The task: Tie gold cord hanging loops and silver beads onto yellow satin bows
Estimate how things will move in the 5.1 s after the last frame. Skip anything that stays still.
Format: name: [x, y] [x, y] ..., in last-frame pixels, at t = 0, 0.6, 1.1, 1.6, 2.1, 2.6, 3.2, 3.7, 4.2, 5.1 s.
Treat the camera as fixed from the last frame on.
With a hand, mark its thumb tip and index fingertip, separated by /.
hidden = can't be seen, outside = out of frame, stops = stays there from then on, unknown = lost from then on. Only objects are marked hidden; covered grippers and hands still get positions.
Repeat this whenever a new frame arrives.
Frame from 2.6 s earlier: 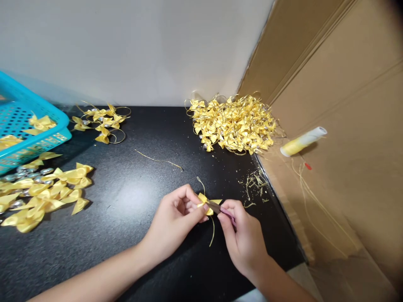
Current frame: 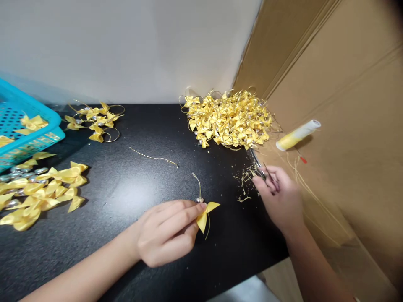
yellow satin bow: [204, 211] [203, 214] [203, 214] [201, 208] [170, 198] [148, 192] [156, 192] [156, 190] [152, 194] [150, 186]
pink thread snips: [267, 175] [221, 217] [221, 217] [271, 182] [264, 180] [278, 188] stops
gold cord piece: [200, 192] [200, 192] [200, 192] [200, 192] [200, 192] [200, 192] [200, 192] [200, 192] [200, 192] [202, 232]
left hand: [191, 219]/[211, 217] [189, 221]/[210, 214] [187, 221]/[206, 214] [192, 215]/[203, 222] [173, 201]/[160, 205] [150, 192]/[134, 195] [157, 194]/[144, 187] [157, 193]/[155, 178] [155, 194]/[151, 197] [151, 192]/[148, 188]
right hand: [258, 176]/[257, 176] [217, 220]/[216, 221] [218, 218]/[218, 224] [264, 184]/[267, 179] [252, 181]/[253, 172] [191, 180]/[188, 177] [189, 176]/[190, 175] [190, 171]/[189, 177] [183, 173]/[185, 173] [173, 200]/[177, 203]

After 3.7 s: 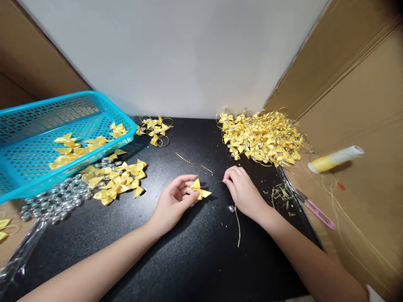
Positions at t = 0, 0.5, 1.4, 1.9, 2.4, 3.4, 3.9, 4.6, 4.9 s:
yellow satin bow: [199, 190] [198, 193] [195, 185] [200, 186] [201, 191] [202, 195] [203, 194] [205, 198] [204, 195]
gold cord piece: [237, 216] [237, 216] [240, 237] [237, 235] [208, 199] [208, 199] [208, 198] [218, 201] [223, 202]
left hand: [200, 193]/[197, 180] [201, 193]/[197, 195] [197, 191]/[193, 187] [200, 193]/[196, 189] [202, 195]/[204, 188] [204, 197]/[207, 191] [205, 199]/[207, 191] [206, 203]/[209, 195] [206, 201]/[208, 191]
right hand: [225, 179]/[224, 184] [224, 179]/[223, 179] [209, 202]/[212, 206] [207, 205]/[202, 199] [211, 199]/[209, 203] [213, 199]/[211, 206] [213, 199]/[212, 206] [211, 200]/[211, 209] [215, 197]/[213, 196]

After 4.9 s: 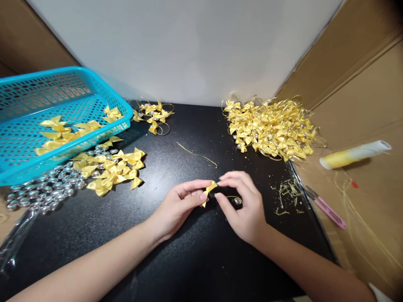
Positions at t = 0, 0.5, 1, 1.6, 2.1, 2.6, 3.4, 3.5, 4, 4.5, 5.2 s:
yellow satin bow: [208, 190] [209, 196] [210, 199] [209, 201] [216, 200] [214, 198] [210, 207] stops
gold cord piece: [229, 197] [221, 196] [225, 196] [221, 198] [253, 184] [248, 202] [248, 218] [244, 208] [239, 207] [240, 211] [233, 202]
silver bead: [237, 201] [237, 201] [237, 201] [237, 201] [237, 201] [237, 201] [238, 204] [244, 195] [236, 195] [237, 198] [215, 188]
left hand: [209, 196]/[212, 185] [214, 205]/[216, 190] [214, 206]/[221, 195] [215, 203]/[221, 197] [215, 204]/[221, 197] [211, 204]/[219, 193] [239, 209]/[243, 210] [244, 201]/[249, 200] [236, 199]/[244, 194] [238, 201]/[245, 194] [227, 188]/[226, 198]
right hand: [220, 192]/[218, 191] [215, 194]/[212, 196] [220, 194]/[217, 200] [214, 197]/[212, 203] [306, 158]/[307, 161] [279, 201]/[281, 201] [261, 214]/[263, 218] [257, 210]/[258, 212] [243, 203]/[240, 207] [238, 203]/[237, 207] [236, 201]/[233, 203]

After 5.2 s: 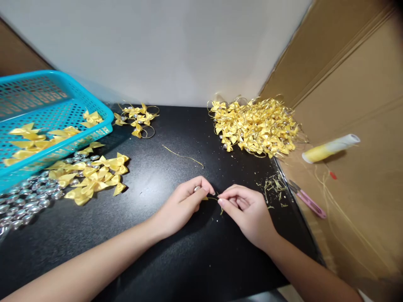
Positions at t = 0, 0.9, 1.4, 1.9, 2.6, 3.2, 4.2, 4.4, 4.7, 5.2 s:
yellow satin bow: [204, 198] [204, 198] [204, 198] [204, 198] [204, 198] [207, 199] [208, 197] [209, 200] [207, 198] [213, 194]
gold cord piece: [218, 201] [222, 210] [221, 210] [221, 211] [207, 197] [186, 178] [224, 198] [228, 195] [236, 192] [227, 196]
silver bead: [198, 190] [215, 193] [214, 195] [213, 195] [218, 201] [208, 200] [199, 203] [204, 200] [210, 199] [216, 200]
left hand: [211, 188]/[211, 198] [214, 194]/[221, 188] [213, 195]/[223, 191] [214, 195]/[223, 191] [216, 200]/[224, 201] [166, 156]/[166, 161] [220, 197]/[229, 173] [215, 212]/[217, 197] [211, 205]/[216, 197] [209, 201]/[207, 197]
right hand: [220, 200]/[218, 203] [222, 202]/[220, 206] [223, 202]/[219, 205] [221, 203]/[218, 206] [214, 211]/[212, 197] [209, 204]/[209, 199] [227, 194]/[229, 199] [242, 190]/[245, 193] [268, 182]/[267, 184] [235, 187]/[236, 193]

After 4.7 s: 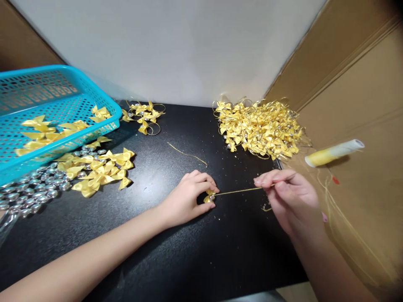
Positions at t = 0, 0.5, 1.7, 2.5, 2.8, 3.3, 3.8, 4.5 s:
yellow satin bow: [209, 196] [215, 193] [215, 191] [214, 190] [215, 189] [215, 189] [215, 191] [217, 192]
gold cord piece: [240, 190] [230, 195] [217, 206] [213, 207] [210, 209] [210, 209] [213, 206] hidden
silver bead: [212, 197] [218, 199] hidden hidden hidden hidden hidden [217, 187]
left hand: [214, 204]/[218, 195] [212, 199]/[209, 196] [213, 194]/[211, 198] [213, 189]/[212, 191] [211, 188]/[212, 187] [215, 191]/[207, 194] [211, 193]/[206, 198] [209, 201]/[215, 203]
right hand: [273, 182]/[272, 185] [239, 186]/[239, 192] [222, 197]/[225, 207] [222, 193]/[225, 204] [222, 191]/[226, 203] [220, 195]/[225, 206] [221, 195]/[224, 206] [219, 196]/[218, 202]

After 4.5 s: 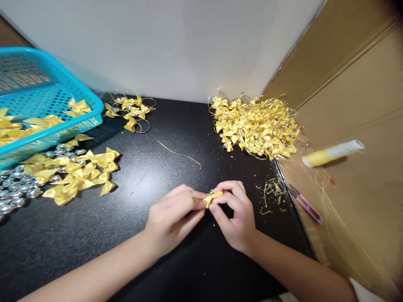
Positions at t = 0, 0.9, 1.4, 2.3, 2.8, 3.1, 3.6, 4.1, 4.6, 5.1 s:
yellow satin bow: [212, 198] [214, 194] [210, 199] [199, 180] [202, 188] [198, 188] [199, 191] [194, 183] [199, 182] [207, 192]
gold cord piece: hidden [215, 203] [215, 190] [214, 160] [215, 161] [215, 164] [219, 164] [214, 160] [216, 160] [228, 161]
silver bead: [212, 192] hidden hidden hidden [195, 189] hidden hidden hidden [198, 186] [207, 198]
left hand: [203, 208]/[210, 211] [205, 201]/[210, 209] [207, 202]/[212, 208] [199, 185]/[190, 187] [198, 179]/[202, 177] [203, 194]/[199, 185] [205, 198]/[190, 193] [195, 184]/[182, 185] [195, 181]/[184, 186] [205, 197]/[209, 193]
right hand: [214, 202]/[212, 208] [216, 192]/[214, 191] [213, 195]/[211, 200] [253, 108]/[258, 115] [241, 121]/[247, 128] [240, 124]/[247, 129] [242, 126]/[251, 129] [243, 122]/[252, 128] [244, 123]/[254, 127] [250, 120]/[256, 123]

